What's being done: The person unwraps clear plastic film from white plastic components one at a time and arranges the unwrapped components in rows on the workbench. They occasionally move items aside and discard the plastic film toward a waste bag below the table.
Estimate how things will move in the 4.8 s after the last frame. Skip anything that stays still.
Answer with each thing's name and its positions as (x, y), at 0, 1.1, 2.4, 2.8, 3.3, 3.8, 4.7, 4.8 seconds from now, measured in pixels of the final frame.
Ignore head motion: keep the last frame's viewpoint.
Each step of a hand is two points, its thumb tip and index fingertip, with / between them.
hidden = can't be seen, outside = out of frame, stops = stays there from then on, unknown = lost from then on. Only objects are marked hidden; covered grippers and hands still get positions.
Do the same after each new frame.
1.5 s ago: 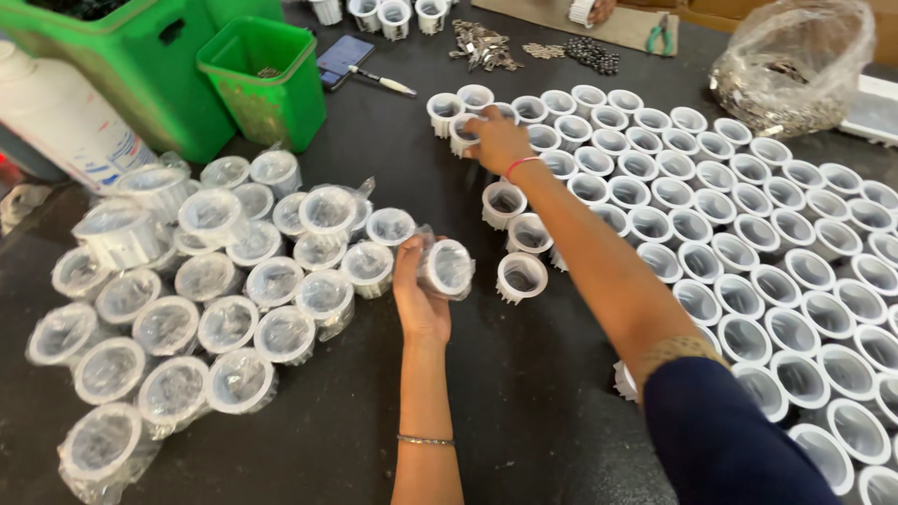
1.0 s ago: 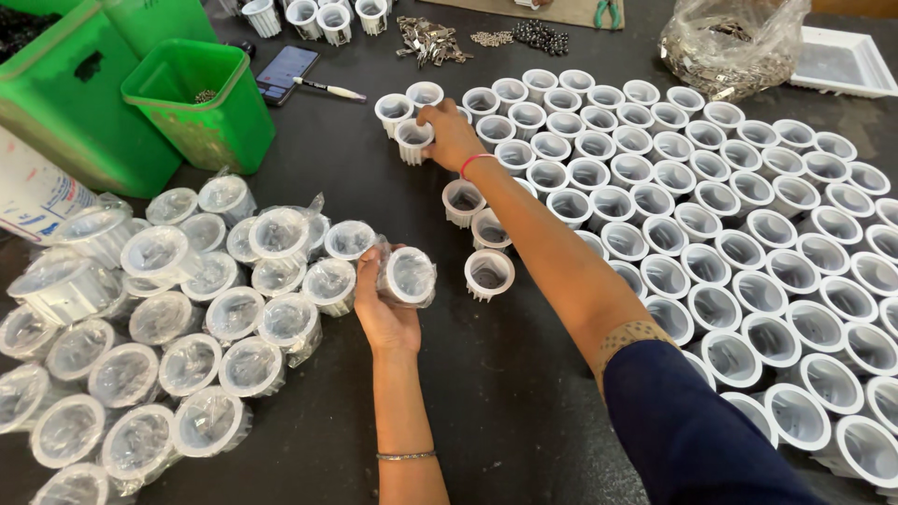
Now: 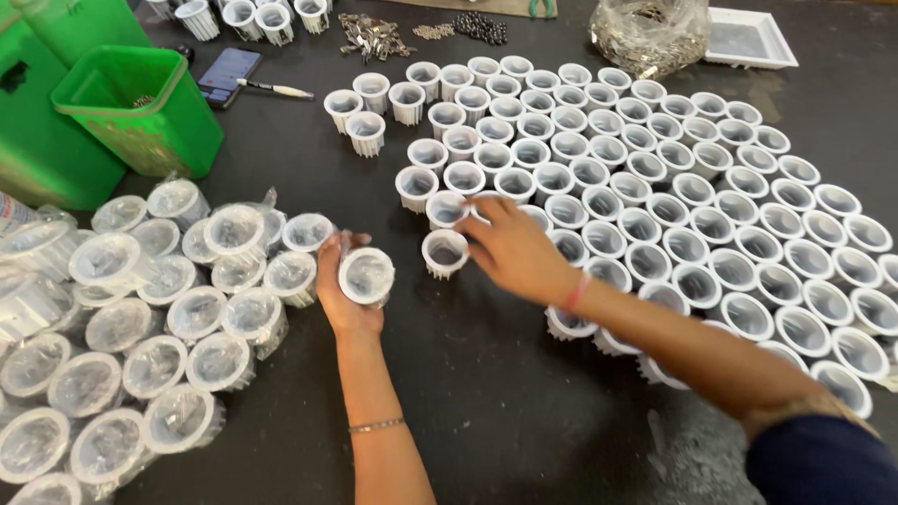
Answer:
white component wrapped in clear film: (366, 276) (437, 251) (447, 191) (451, 177) (456, 172) (447, 199) (448, 293) (474, 310)
white ribbed plastic component: (445, 252) (468, 224) (475, 168) (479, 155) (483, 147) (485, 161) stops
white ribbed plastic component: (446, 210) (438, 198) (445, 146) (450, 133) (452, 129) (459, 140) stops
white ribbed plastic component: (417, 187) (414, 173) (427, 122) (431, 108) (434, 106) (440, 120) stops
left hand: (332, 240)/(341, 231) (463, 218)/(412, 165) (469, 161)/(430, 117) (473, 146)/(434, 104) (480, 141)/(437, 101) (464, 155)/(408, 117) (459, 250)/(456, 211) (500, 287)/(492, 231)
right hand: (471, 252)/(458, 227) (494, 214)/(475, 174) (501, 158)/(486, 123) (505, 142)/(488, 107) (507, 134)/(488, 101) (502, 149)/(497, 100) (654, 391)/(690, 314) (660, 402)/(707, 323)

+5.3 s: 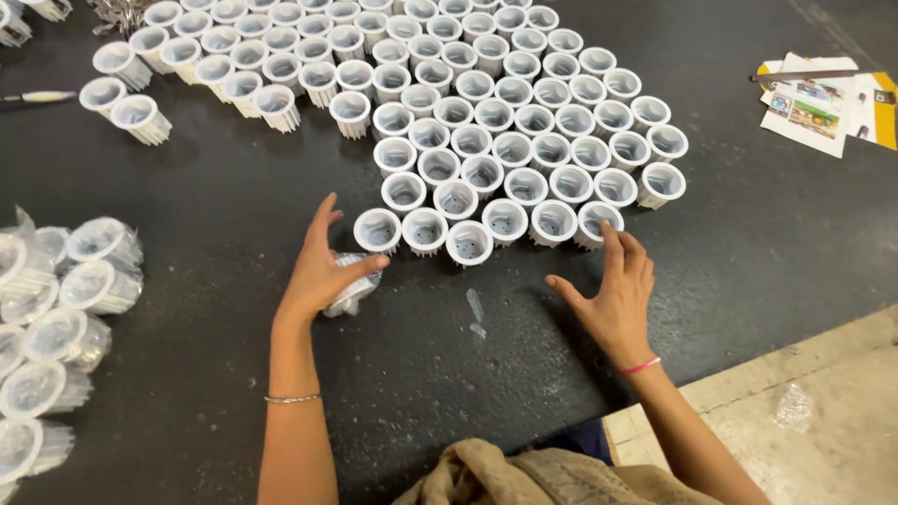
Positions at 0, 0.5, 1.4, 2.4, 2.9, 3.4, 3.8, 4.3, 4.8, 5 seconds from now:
white component wrapped in clear film: (352, 283) (415, 285) (365, 269) (224, 198) (194, 169) (187, 182) (156, 151) (144, 167) (251, 228) (239, 215)
white ribbed plastic component: (139, 118) (139, 118) (139, 118) (139, 118) (142, 102) (158, 94) (154, 91) (177, 91) stops
white ribbed plastic component: (102, 98) (102, 98) (102, 98) (102, 98) (102, 98) (102, 98) (113, 82) (136, 66) stops
white ribbed plastic component: (377, 231) (379, 231) (332, 218) (166, 150) (142, 107) (168, 108) stops
white ribbed plastic component: (424, 230) (424, 230) (374, 210) (224, 146) (203, 135) stops
white ribbed plastic component: (469, 244) (469, 244) (396, 241) (243, 176) (222, 171) (222, 171) (222, 171) (222, 171) (219, 174) (200, 165)
white ribbed plastic component: (504, 220) (496, 217) (416, 207) (284, 156) (272, 155) stops
white ribbed plastic component: (553, 222) (538, 213) (446, 181) (321, 131) (310, 131) (310, 133) (311, 133) (308, 135) (314, 148) (319, 134)
left hand: (385, 264)/(329, 196) (447, 270)/(363, 204) (371, 233)/(314, 196) (217, 154)/(124, 127) (217, 133)/(92, 75) (191, 147)/(141, 108) (175, 117)/(104, 76) (168, 145)/(124, 100) (255, 192)/(207, 177) (234, 180)/(180, 160)
right hand: (552, 283)/(607, 224) (481, 288)/(516, 204) (408, 262)/(416, 178) (276, 198)/(284, 129) (267, 182)/(273, 128) (268, 183)/(274, 131) (268, 182)/(273, 130) (266, 182)/(272, 130) (320, 173)/(298, 130) (325, 150)/(299, 114)

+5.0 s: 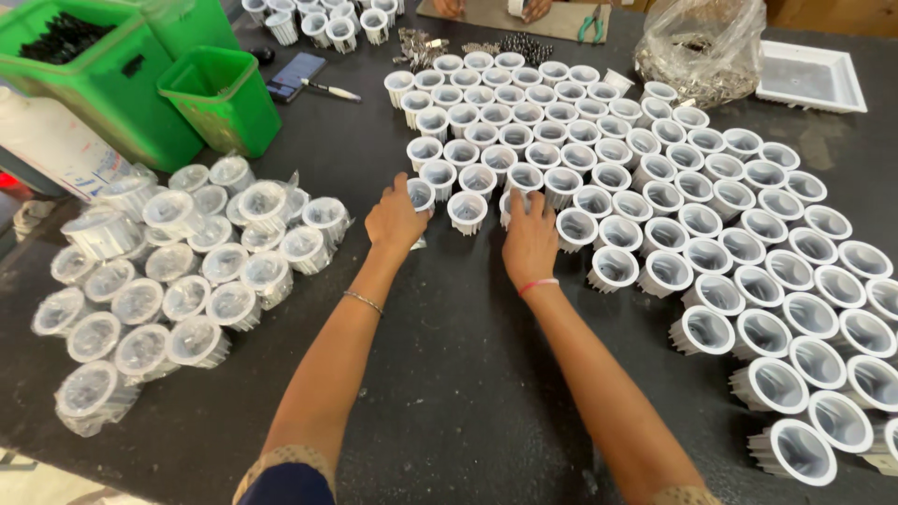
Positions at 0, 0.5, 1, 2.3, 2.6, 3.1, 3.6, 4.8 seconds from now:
white component wrapped in clear film: (417, 241) (406, 215) (401, 211) (418, 280) (416, 278) (410, 278) (420, 282) (405, 279)
white ribbed plastic component: (417, 195) (406, 170) (403, 159) stops
white ribbed plastic component: (467, 210) (465, 205) (456, 199) stops
left hand: (429, 213)/(401, 180) (415, 191)/(394, 152) (410, 178)/(383, 134) (402, 238)/(410, 225) (396, 236)/(404, 223) (390, 238)/(399, 225) (405, 241)/(410, 228) (388, 238)/(393, 226)
right hand: (517, 225)/(514, 187) (464, 227)/(455, 205) (448, 227)/(446, 201) (532, 217)/(578, 190) (527, 217)/(575, 186) (469, 179)/(496, 146) (469, 184)/(496, 152) (457, 125)/(458, 118)

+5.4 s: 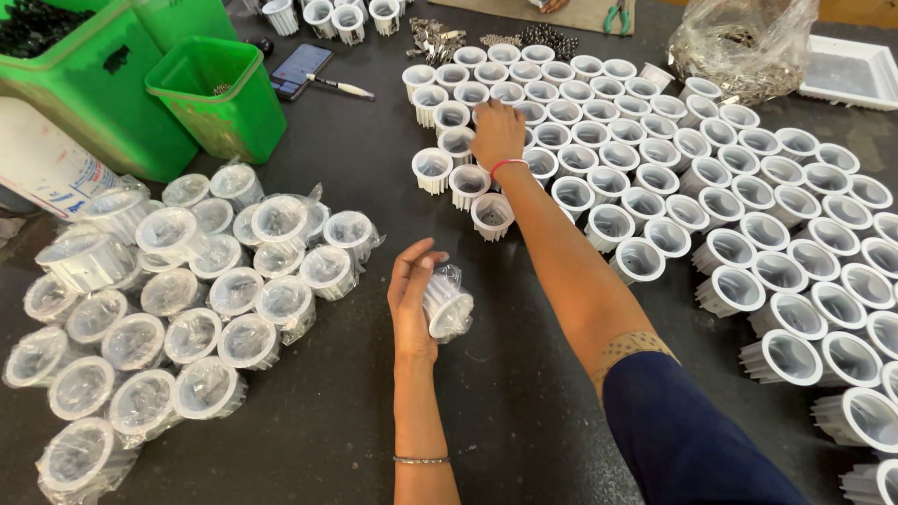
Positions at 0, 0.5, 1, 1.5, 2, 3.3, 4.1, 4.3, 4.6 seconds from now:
white component wrapped in clear film: (448, 306) (443, 308) (431, 306) (429, 310) (435, 310) (436, 311) (433, 331) stops
left hand: (427, 259)/(430, 244) (422, 262)/(426, 244) (411, 262)/(414, 242) (414, 264)/(416, 246) (419, 264)/(421, 248) (422, 266)/(423, 249) (422, 288)/(421, 265) stops
right hand: (481, 126)/(476, 112) (424, 135)/(444, 123) (613, 118)/(646, 107) (634, 126)/(653, 125) (673, 159)/(675, 155) (643, 132)/(647, 133) (661, 83)/(662, 80) (664, 85)/(658, 81) (686, 80)/(675, 74)

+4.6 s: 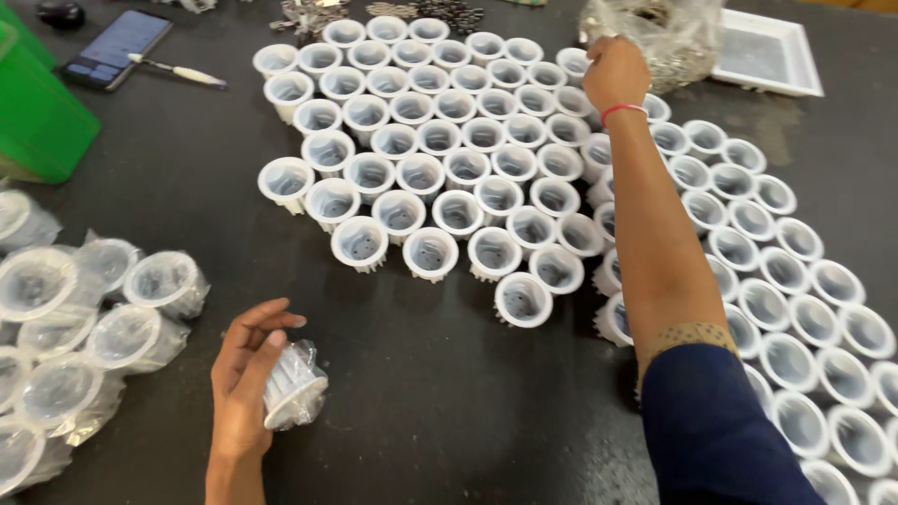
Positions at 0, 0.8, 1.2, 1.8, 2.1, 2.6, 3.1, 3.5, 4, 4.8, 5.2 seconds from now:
white component wrapped in clear film: (295, 389) (282, 349) (290, 337) (295, 340) (297, 340) (306, 345) (316, 347) stops
white ribbed plastic component: outside outside outside outside outside outside outside (502, 385) (509, 320) (490, 328) (487, 313)
white ribbed plastic component: hidden (760, 490) (760, 490) (760, 490) (760, 490) (723, 457) (586, 472) (482, 345) (490, 284) (481, 277) (474, 273)
white ribbed plastic component: hidden outside outside (812, 494) (797, 504) (785, 477) (645, 453) (543, 336) (554, 294) (532, 291) (521, 278)
left hand: (278, 340)/(281, 306) (273, 298)/(274, 277) (282, 287)/(282, 264) (288, 290)/(287, 269) (291, 290)/(290, 269) (303, 294)/(299, 271) (309, 300)/(309, 273) (314, 300)/(311, 273) (320, 300)/(318, 276) stops
right hand: (596, 62)/(584, 54) (853, 424)/(840, 368) outside/(785, 467) (760, 503)/(786, 453) outside/(759, 460) (751, 497)/(724, 434) (643, 489)/(603, 450) (510, 359)/(501, 331) (523, 299)/(508, 275) (494, 307)/(495, 270) (490, 297)/(512, 250)

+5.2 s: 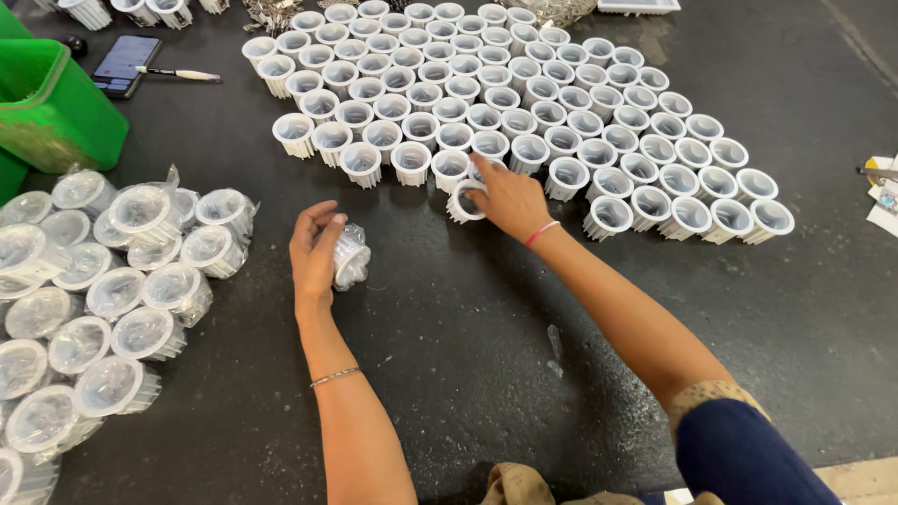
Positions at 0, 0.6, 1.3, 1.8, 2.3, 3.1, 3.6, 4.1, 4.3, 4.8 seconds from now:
white component wrapped in clear film: (349, 258) (348, 257) (341, 259) (337, 261) (337, 263) (336, 264) (334, 274) (325, 281) stops
left hand: (342, 220)/(334, 205) (341, 220)/(335, 204) (333, 222)/(329, 206) (330, 223)/(326, 209) (328, 224)/(325, 210) (328, 225)/(325, 214) (322, 235)/(320, 221) (310, 244)/(308, 229) stops
right hand: (467, 195)/(476, 154) (479, 194)/(500, 156) (537, 217)/(549, 189) (587, 178)/(614, 144) (569, 179)/(593, 148) (566, 164)/(589, 137) (564, 104)/(583, 75) (556, 107)/(562, 65) (558, 111)/(566, 69) (563, 90)/(572, 54)

